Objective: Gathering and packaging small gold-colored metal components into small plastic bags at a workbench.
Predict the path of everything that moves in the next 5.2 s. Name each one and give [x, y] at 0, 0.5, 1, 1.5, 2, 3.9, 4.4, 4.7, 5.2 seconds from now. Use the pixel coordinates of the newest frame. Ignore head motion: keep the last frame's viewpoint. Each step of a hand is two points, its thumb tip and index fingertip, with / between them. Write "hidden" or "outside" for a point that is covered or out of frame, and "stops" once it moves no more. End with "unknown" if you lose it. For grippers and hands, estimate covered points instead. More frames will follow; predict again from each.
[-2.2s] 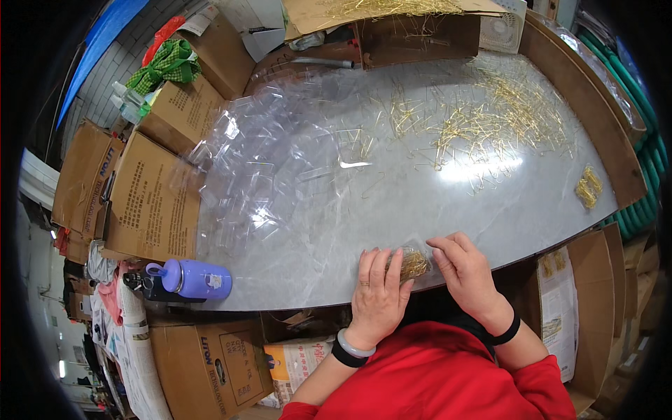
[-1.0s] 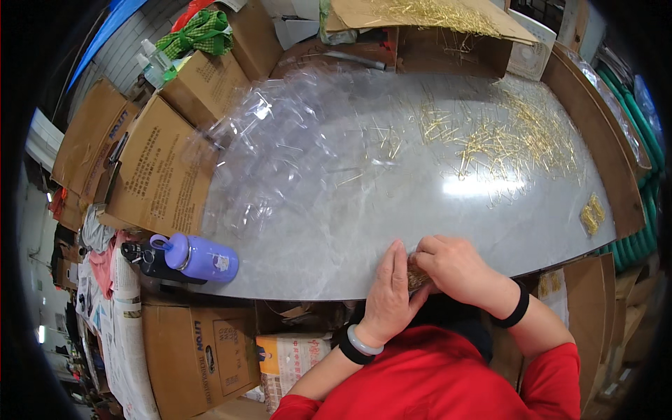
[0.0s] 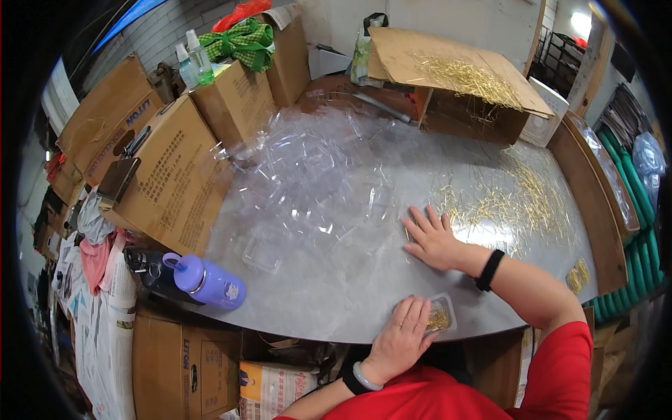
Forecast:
clear plastic tray of gold pins: [434, 317] [414, 331] [383, 300] [376, 290] stops
small bunch of gold pins: [438, 215] [442, 256] [446, 261] [457, 267] [449, 285] [437, 305] [434, 305] [440, 309] [438, 314]
left hand: [430, 335]/[426, 301] [408, 344]/[407, 307] [393, 331]/[391, 307] [420, 325]/[421, 306] [420, 329]/[418, 305] [428, 326]/[435, 301] [429, 326]/[413, 283] [428, 327]/[426, 291] [425, 328]/[429, 291]
right hand: [406, 248]/[405, 218] [433, 297]/[432, 263] [437, 301]/[433, 269] [450, 309]/[450, 277] [453, 315]/[449, 294] [446, 252]/[434, 234] [455, 314]/[450, 298] [452, 302]/[443, 282] [441, 315]/[453, 283]

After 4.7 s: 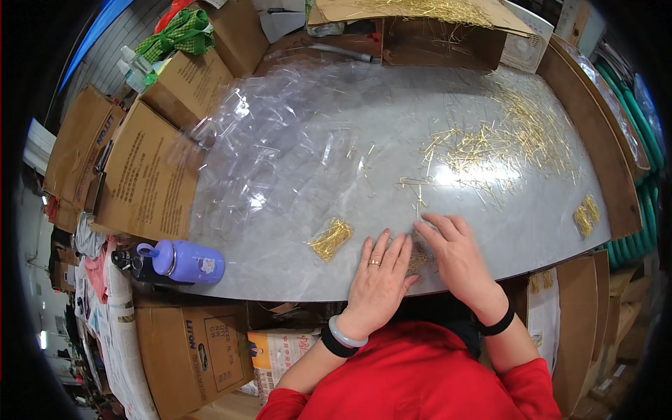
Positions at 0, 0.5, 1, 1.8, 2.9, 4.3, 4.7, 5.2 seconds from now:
small bunch of gold pins: [418, 257] [416, 262] [393, 265] [403, 264] [415, 259] [406, 261] [400, 268] [398, 266]
left hand: [414, 278]/[404, 237] [409, 278]/[405, 237] [390, 288]/[379, 252] [391, 285]/[394, 248] [407, 279]/[413, 239] [399, 284]/[394, 224] [395, 280]/[396, 220] [395, 280]/[392, 250]
right hand: [436, 248]/[421, 226] [424, 264]/[432, 226] [408, 281]/[401, 248] [413, 273]/[404, 249] [425, 265]/[419, 228] [418, 281]/[413, 249] [412, 278]/[401, 254] [423, 274]/[407, 257]

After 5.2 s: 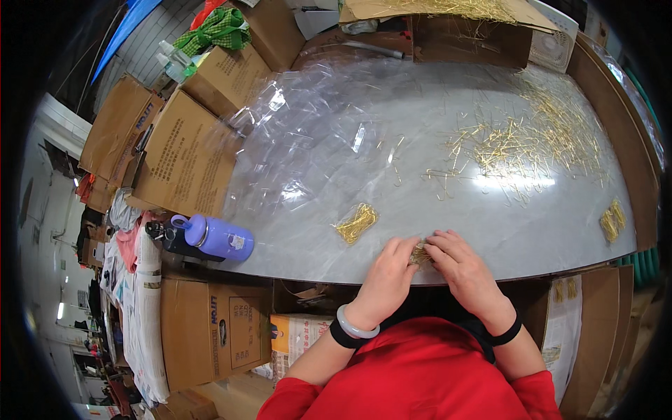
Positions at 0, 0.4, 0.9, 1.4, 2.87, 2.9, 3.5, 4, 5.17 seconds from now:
small bunch of gold pins: [420, 255] [439, 249] [440, 253] [440, 255] [443, 255] [443, 256] [435, 254] [439, 254] [420, 257]
left hand: [415, 270]/[415, 239] [428, 270]/[432, 235] [428, 269]/[434, 242] [431, 270]/[430, 239] [426, 271]/[432, 244] [426, 271]/[431, 245] [424, 266]/[416, 228] [422, 267]/[429, 236] [406, 263]/[405, 255]
right hand: [444, 265]/[429, 247] [453, 258]/[450, 228] [446, 192]/[444, 171] [465, 209]/[454, 199] [437, 216]/[431, 207] [439, 216]/[431, 209] [453, 250]/[436, 238] [449, 261]/[444, 231] [429, 275]/[423, 246]

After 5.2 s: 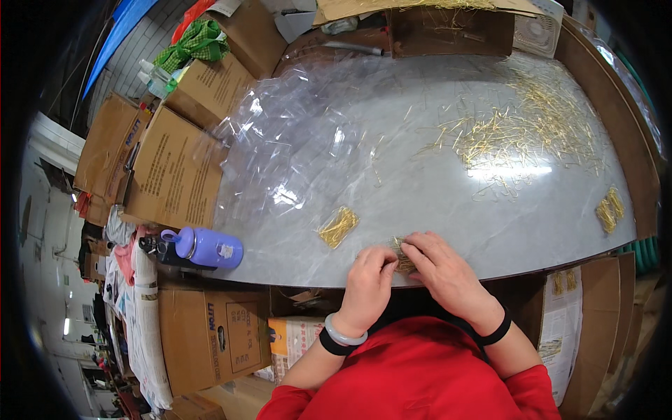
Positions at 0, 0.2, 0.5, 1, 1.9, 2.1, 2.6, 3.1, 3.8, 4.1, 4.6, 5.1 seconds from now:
clear plastic tray of gold pins: [338, 227] [338, 227] [338, 227] [338, 227] [338, 227] [338, 227] [382, 317] [393, 306] [397, 268] [402, 265] [404, 259] [404, 257]
small bunch of gold pins: [405, 258] [404, 255] [412, 253] [427, 259] [412, 257] [412, 258] [413, 256] [399, 304] hidden hidden hidden hidden
left hand: [392, 265]/[390, 257] [385, 265]/[385, 236] [401, 271]/[401, 224] [414, 277]/[420, 236] [338, 262]/[335, 248] [318, 238]/[325, 245] [360, 319]/[363, 323] [383, 307]/[388, 310] [390, 262]/[385, 261] [413, 276]/[400, 238] [407, 270]/[394, 239] [409, 270]/[389, 237]
right hand: [416, 275]/[407, 247] [416, 274]/[407, 247] [419, 271]/[409, 248] [446, 269]/[444, 242] [431, 270]/[421, 246] [434, 270]/[422, 248] [435, 267]/[424, 243] [417, 312]/[402, 294] [417, 268]/[406, 252] [415, 272]/[416, 235] [415, 285]/[422, 239] [410, 272]/[417, 229]

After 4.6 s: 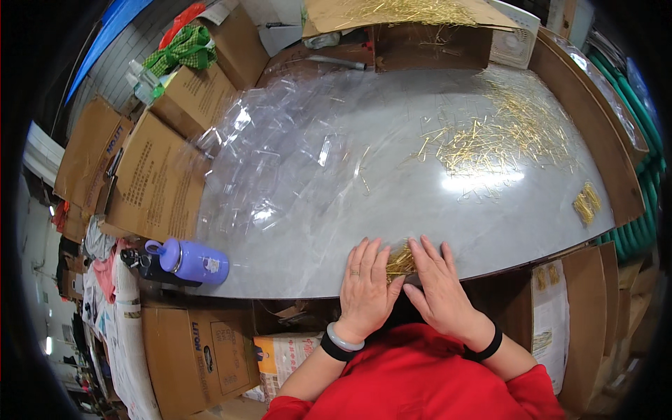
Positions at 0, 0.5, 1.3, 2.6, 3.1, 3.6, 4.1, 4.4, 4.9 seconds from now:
clear plastic tray of gold pins: [400, 262] [400, 260] [393, 262] [572, 213] [575, 208] stops
small bunch of gold pins: hidden hidden hidden [460, 156] [460, 156] [458, 156] [440, 179] [421, 219] [420, 219]
left hand: [399, 275]/[385, 246] [401, 275]/[380, 244] [392, 302]/[367, 240] [383, 297]/[372, 244] [388, 296]/[376, 243] [406, 290]/[381, 242] [409, 289]/[384, 244] [409, 285]/[384, 245] [406, 283]/[382, 240]
right hand: [408, 289]/[413, 243] [403, 276]/[408, 234] [389, 284]/[389, 248] [554, 216]/[576, 207] [558, 206]/[581, 192] [444, 203]/[448, 169] [429, 225]/[427, 187] [412, 255]/[403, 216] [422, 277]/[414, 243]

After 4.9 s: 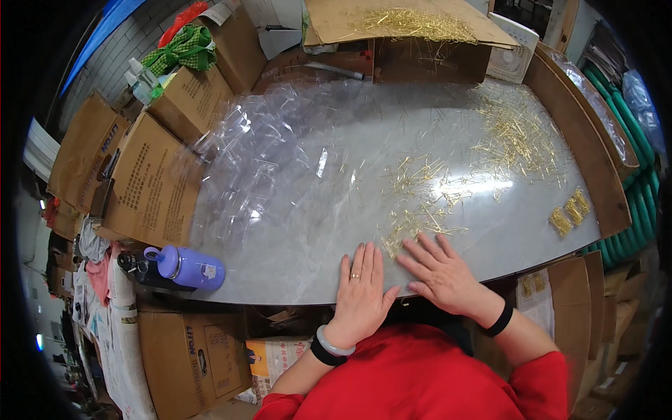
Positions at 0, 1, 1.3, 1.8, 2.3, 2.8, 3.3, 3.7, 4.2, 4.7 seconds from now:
small bunch of gold pins: [412, 232] [400, 250] [393, 256] [394, 255] [402, 258] [403, 261] [409, 264] [394, 264] [398, 268] [411, 265]
left hand: [397, 290]/[375, 250] [406, 282]/[388, 238] [407, 276]/[380, 235] [404, 273]/[384, 238] [402, 275]/[402, 252] [401, 277]/[395, 246] [400, 282]/[402, 252] [395, 283]/[385, 241] [393, 284]/[372, 237] [397, 282]/[401, 251]
right hand: [412, 286]/[405, 254] [426, 270]/[411, 253] [407, 242]/[388, 225] [431, 232]/[435, 218] [427, 228]/[420, 219] [419, 274]/[408, 247] [421, 266]/[425, 238] [392, 279]/[393, 242] [414, 288]/[411, 253] [434, 275]/[436, 258]

